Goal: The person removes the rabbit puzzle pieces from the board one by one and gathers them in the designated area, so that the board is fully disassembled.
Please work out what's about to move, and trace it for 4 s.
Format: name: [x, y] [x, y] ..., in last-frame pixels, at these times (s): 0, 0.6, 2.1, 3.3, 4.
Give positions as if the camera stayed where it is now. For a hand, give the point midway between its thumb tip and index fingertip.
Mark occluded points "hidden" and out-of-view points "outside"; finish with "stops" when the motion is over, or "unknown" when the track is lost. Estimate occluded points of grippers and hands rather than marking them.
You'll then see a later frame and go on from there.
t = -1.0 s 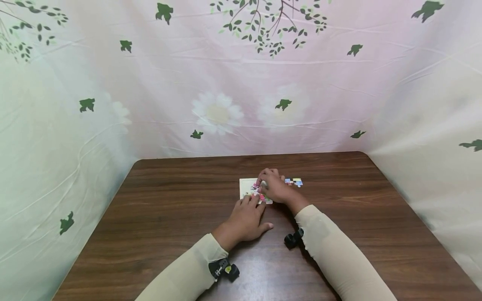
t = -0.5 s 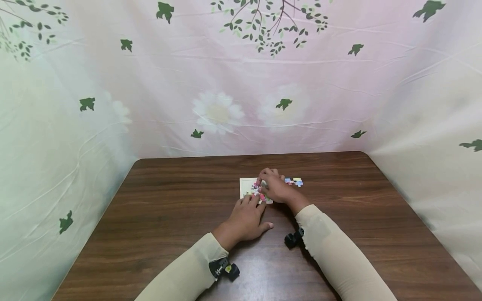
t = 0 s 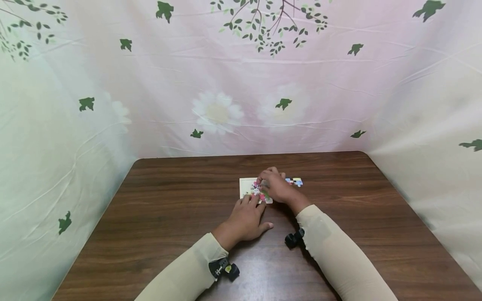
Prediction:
pink and white center puzzle piece: [257, 186] [256, 184] [288, 182] stops
right hand: [262, 188] [260, 186] [294, 182] [296, 191] [292, 188]

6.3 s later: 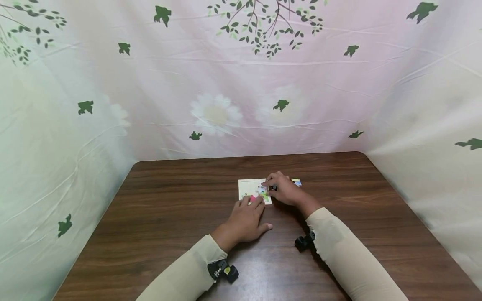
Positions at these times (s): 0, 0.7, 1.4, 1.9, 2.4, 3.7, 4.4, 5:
pale blue edge puzzle piece: [262, 190] [270, 186] [284, 185] [299, 188] stops
right hand: [266, 190] [272, 187] [290, 186] [306, 188] [308, 191] [309, 193] [306, 188] [289, 183]

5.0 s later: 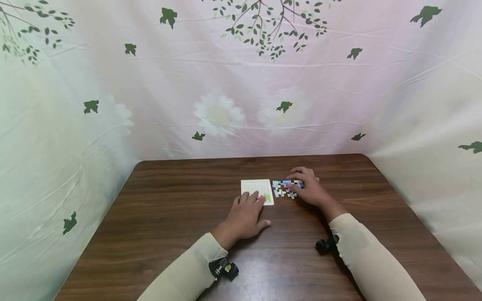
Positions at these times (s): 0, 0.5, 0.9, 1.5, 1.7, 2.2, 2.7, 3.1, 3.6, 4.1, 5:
green corner puzzle piece: [247, 196] [247, 196] [247, 196] [248, 198] [248, 198] [248, 198] [247, 198] [247, 198] [246, 197] [247, 197] [263, 190]
left hand: [271, 211] [255, 198] [250, 196] stops
right hand: [291, 184] [271, 188] [259, 193] [253, 200] [253, 200] [254, 200] [254, 199] [254, 199] [253, 199] [252, 198] [268, 192]

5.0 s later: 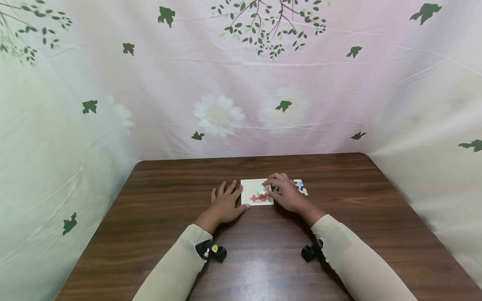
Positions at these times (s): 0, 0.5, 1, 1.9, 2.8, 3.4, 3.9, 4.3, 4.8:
green corner puzzle piece: [262, 190] [276, 192] [282, 198] [281, 201] stops
right hand: [268, 191] [283, 194] [288, 201] [288, 204] [282, 200] [269, 197] [261, 200] stops

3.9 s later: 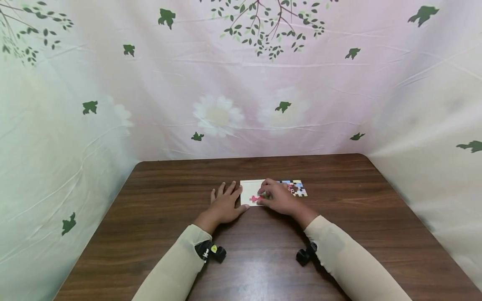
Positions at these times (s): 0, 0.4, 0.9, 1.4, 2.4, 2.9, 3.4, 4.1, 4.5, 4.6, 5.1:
bright pink edge puzzle piece: [255, 199] [255, 199] [255, 199] [255, 198] [266, 196] [280, 195] [294, 198] [293, 202] stops
right hand: [260, 201] [261, 202] [261, 200] [261, 201] [275, 195] [289, 195] [303, 197] [302, 202] stops

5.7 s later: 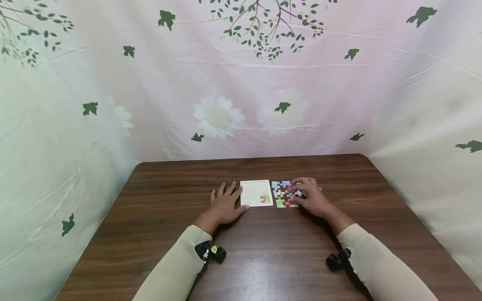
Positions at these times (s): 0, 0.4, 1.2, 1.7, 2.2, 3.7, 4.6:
green and pink corner puzzle piece: [265, 199] [265, 199] [265, 198] [265, 199] [265, 198] [265, 197] [276, 195]
right hand: [293, 198] [285, 198] [270, 201] [270, 202] [271, 201] [270, 199] [281, 197]

